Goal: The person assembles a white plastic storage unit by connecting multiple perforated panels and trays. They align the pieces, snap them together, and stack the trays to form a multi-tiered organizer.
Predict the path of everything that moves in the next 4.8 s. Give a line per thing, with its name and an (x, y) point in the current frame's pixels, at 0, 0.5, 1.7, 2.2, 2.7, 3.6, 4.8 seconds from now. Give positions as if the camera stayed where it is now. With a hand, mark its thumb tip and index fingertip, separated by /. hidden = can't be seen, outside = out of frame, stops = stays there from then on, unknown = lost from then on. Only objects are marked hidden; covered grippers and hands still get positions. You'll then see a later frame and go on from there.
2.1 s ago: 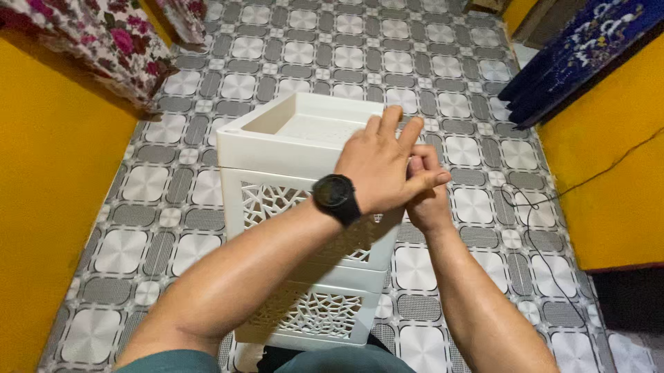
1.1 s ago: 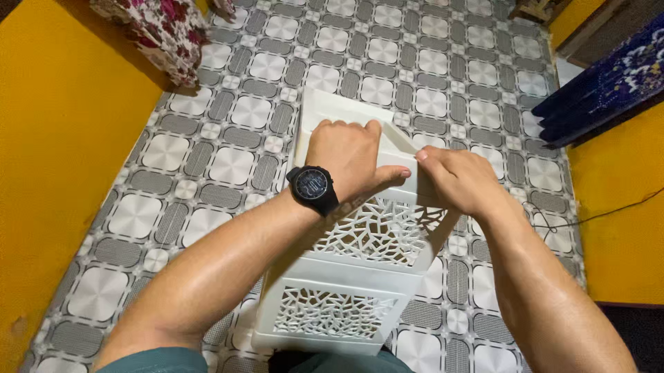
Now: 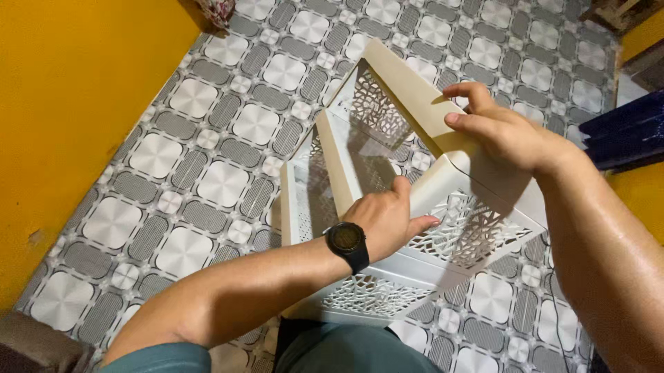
white perforated plastic storage unit: (394, 197) (399, 193) (397, 185) (399, 190) (399, 190) (399, 193) (416, 195)
left hand: (435, 220)/(399, 197) (463, 208)/(425, 174) (460, 222)/(423, 189) (456, 218)/(417, 193) (452, 215)/(418, 194) (465, 209)/(424, 182) (471, 210)/(431, 179)
right hand: (451, 115)/(445, 92) (460, 129)/(461, 96) (494, 65)/(469, 77) (467, 78)/(465, 86) (460, 80)/(455, 91) (457, 71)/(457, 93) (493, 73)/(483, 103)

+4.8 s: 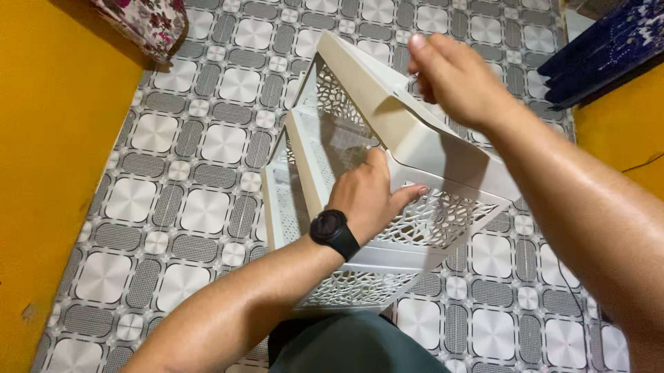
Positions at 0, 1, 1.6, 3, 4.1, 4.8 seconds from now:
white perforated plastic storage unit: (368, 184) (361, 179) (364, 186) (313, 195) (275, 210) (274, 226)
left hand: (422, 188)/(380, 165) (430, 184)/(388, 172) (421, 188)/(379, 171) (413, 116)/(376, 125) (323, 92)/(297, 79) (325, 155)/(281, 113)
right hand: (409, 50)/(413, 79) (407, 57)/(409, 53) (400, 59)/(413, 53) (394, 199)/(367, 209) (328, 242)/(328, 241) (331, 244)/(329, 243)

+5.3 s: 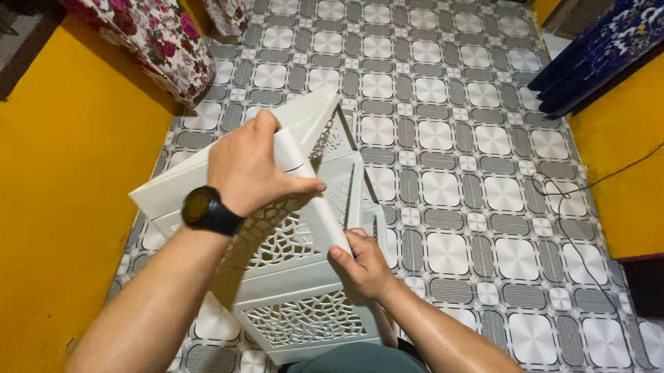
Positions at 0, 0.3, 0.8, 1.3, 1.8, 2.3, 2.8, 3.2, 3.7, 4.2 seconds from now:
white perforated plastic storage unit: (282, 233) (283, 235) (281, 228) (280, 229) (276, 231) (284, 234) (290, 237) (289, 234) (319, 228) (356, 224)
left hand: (320, 187)/(271, 132) (321, 169)/(281, 131) (315, 119)/(293, 133) (333, 148)/(292, 138) (314, 131)/(290, 138) (328, 141)/(299, 137) (352, 147)/(319, 119) (340, 128)/(313, 140) (232, 164)/(179, 134) (277, 236)/(288, 233)
right hand: (333, 250)/(334, 250) (335, 248)/(339, 253) (339, 245)/(342, 254) (342, 249)/(341, 254) (333, 245)/(330, 244) (338, 246)/(334, 242) (350, 246)/(346, 248) (352, 244)/(349, 249) (410, 233)/(391, 236) (441, 224)/(418, 224)

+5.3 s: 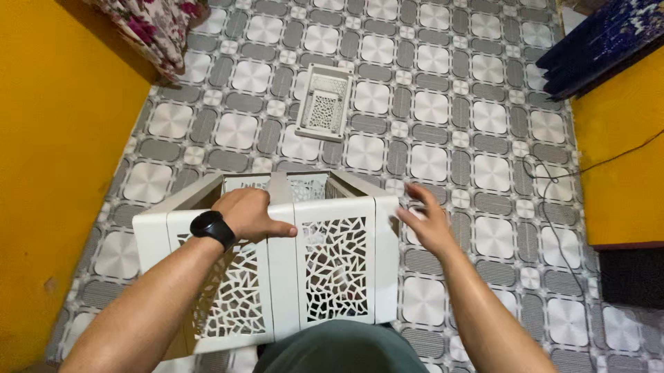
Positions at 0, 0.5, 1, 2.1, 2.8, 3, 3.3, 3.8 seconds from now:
white perforated plastic storage unit: (275, 259) (284, 256) (297, 242) (314, 241) (319, 227) (312, 231) (309, 231) (302, 209)
left hand: (291, 234)/(259, 220) (299, 250)/(257, 236) (293, 220)/(262, 219) (298, 216)/(281, 212) (270, 209)/(275, 218) (275, 213)/(274, 223) (288, 219)/(270, 216) (298, 233)/(269, 214)
right hand: (400, 211)/(408, 189) (373, 213)/(377, 203) (367, 245)/(371, 224) (410, 177)/(402, 176) (453, 224)/(435, 223) (416, 254)/(409, 249) (415, 188)/(399, 184) (390, 159)/(384, 164)

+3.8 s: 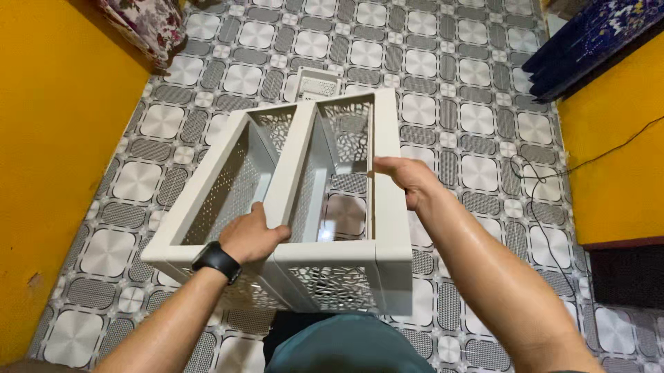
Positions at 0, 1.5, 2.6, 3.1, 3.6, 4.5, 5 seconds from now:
white perforated plastic storage unit: (290, 207) (287, 183) (281, 269) (280, 266) (282, 262) (294, 251) (298, 251)
left hand: (287, 230)/(259, 212) (322, 244)/(286, 219) (291, 204)/(288, 182) (286, 225)/(280, 207) (303, 236)/(286, 217) (323, 220)/(298, 213) (319, 221)/(297, 209)
right hand: (377, 159)/(372, 164) (439, 172)/(443, 147) (385, 326)/(412, 238) (372, 315)/(401, 248) (414, 177)/(401, 160) (432, 132)/(395, 145) (429, 139)/(405, 147)

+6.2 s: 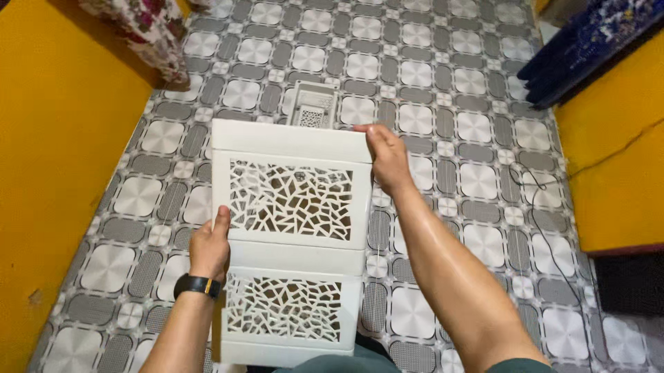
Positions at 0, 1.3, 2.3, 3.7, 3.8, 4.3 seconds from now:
white perforated plastic storage unit: (290, 243) (268, 240) (272, 248) (278, 264) (283, 262) (280, 253)
left hand: (224, 210)/(233, 226) (343, 138)/(319, 138) (353, 158)/(327, 144) (364, 166)/(341, 134) (364, 178)/(342, 132) (357, 167)/(343, 141)
right hand: (370, 129)/(356, 131) (334, 253)/(343, 224) (364, 148)/(355, 130) (376, 140)/(366, 130) (355, 122)/(340, 129) (362, 136)/(337, 131)

